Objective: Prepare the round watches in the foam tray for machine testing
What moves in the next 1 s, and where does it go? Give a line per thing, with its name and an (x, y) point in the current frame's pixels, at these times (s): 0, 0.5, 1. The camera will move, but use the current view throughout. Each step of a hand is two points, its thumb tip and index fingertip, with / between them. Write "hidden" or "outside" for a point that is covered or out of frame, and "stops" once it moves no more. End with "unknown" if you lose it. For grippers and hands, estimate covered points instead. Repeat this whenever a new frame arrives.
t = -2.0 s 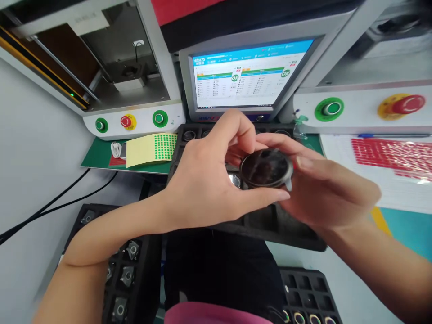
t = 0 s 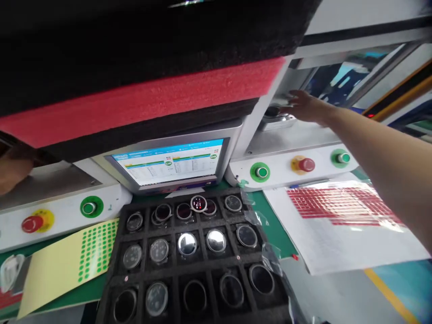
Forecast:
right hand: (276, 107)/(285, 98) (278, 90)/(274, 105) unknown

